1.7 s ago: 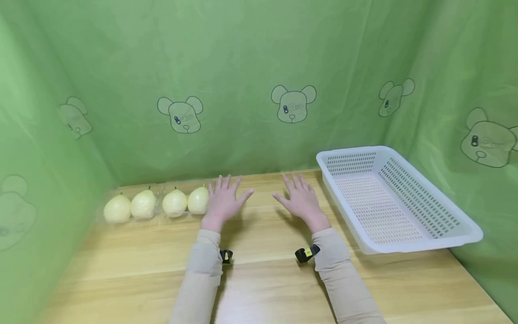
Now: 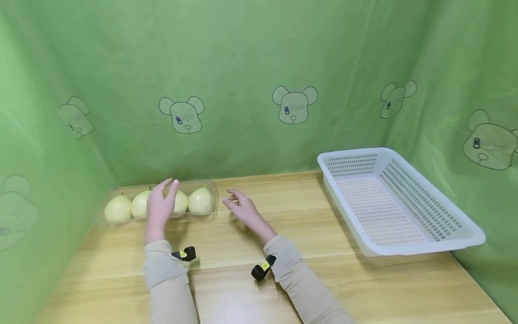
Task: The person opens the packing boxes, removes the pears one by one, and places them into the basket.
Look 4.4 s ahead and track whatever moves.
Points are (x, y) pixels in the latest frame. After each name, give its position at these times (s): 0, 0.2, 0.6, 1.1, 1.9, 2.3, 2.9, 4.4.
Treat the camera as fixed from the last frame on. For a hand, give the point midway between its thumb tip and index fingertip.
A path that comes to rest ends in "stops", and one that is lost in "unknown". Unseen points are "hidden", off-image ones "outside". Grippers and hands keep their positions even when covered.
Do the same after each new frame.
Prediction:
clear plastic clamshell box: (190, 200) (190, 200) (189, 200) (194, 198) (206, 197) (215, 197) (233, 197) (252, 200)
pale yellow pear: (200, 202) (200, 202) (201, 202) (204, 200) (219, 199) (228, 198) (245, 198) (266, 202)
pale yellow pear: (179, 203) (179, 203) (177, 204) (181, 203) (194, 202) (203, 202) (221, 203) (241, 204)
left hand: (188, 178) (183, 179) (179, 181) (184, 182) (190, 187) (201, 192) (222, 191) (241, 193)
right hand: (238, 193) (235, 195) (233, 196) (239, 194) (253, 193) (260, 193) (272, 194) (292, 198)

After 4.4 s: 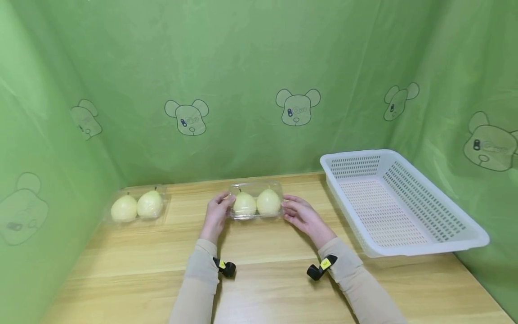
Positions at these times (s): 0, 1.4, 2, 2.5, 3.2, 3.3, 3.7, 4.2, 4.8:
left hand: (245, 194) (247, 187) (283, 204) (293, 221) (286, 216) stops
right hand: (295, 200) (299, 191) (297, 187) (295, 189) (294, 191) (294, 191) (294, 193) (294, 198) (296, 199)

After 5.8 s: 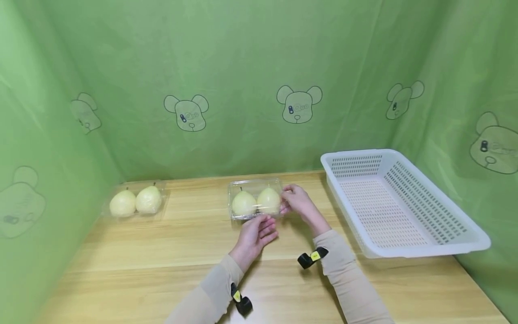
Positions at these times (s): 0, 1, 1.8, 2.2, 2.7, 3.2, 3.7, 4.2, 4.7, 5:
left hand: (281, 215) (269, 214) (268, 213) (269, 213) (269, 213) (269, 213) (269, 214) (270, 216) (272, 216) (279, 217)
right hand: (294, 192) (290, 192) (285, 198) (283, 195) (284, 194) (283, 192) (282, 191) (287, 184) stops

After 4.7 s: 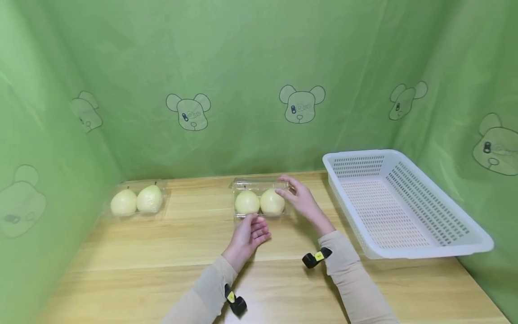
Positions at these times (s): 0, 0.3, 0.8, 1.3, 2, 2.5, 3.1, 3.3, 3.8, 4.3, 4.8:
left hand: (273, 216) (280, 217) (271, 205) (249, 191) (242, 187) (246, 192) unknown

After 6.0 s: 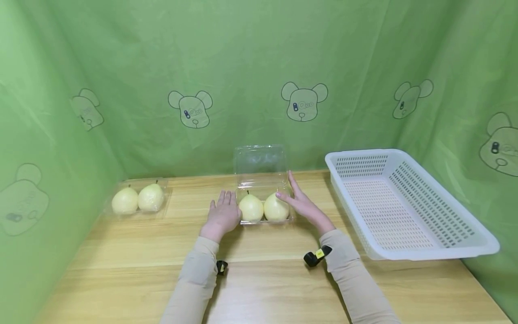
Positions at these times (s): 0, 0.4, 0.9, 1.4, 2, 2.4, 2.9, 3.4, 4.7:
clear plastic clamshell box: (263, 189) (263, 190) (264, 191) (264, 192) (264, 194) (264, 196) stops

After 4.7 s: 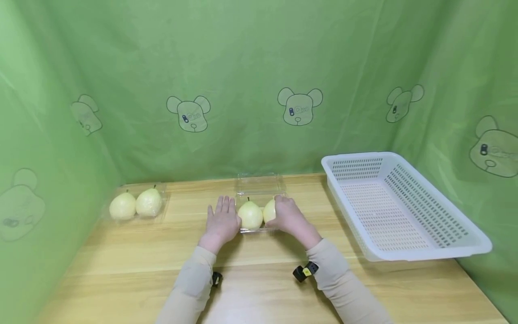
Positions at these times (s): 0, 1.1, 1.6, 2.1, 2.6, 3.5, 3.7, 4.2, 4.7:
pale yellow pear: (274, 212) (273, 211) (272, 208) (274, 203) (275, 200) (281, 196) (283, 193) (292, 185) (304, 179)
right hand: (284, 211) (281, 210) (282, 205) (284, 201) (285, 198) (292, 194) (294, 192) (303, 183) (315, 178)

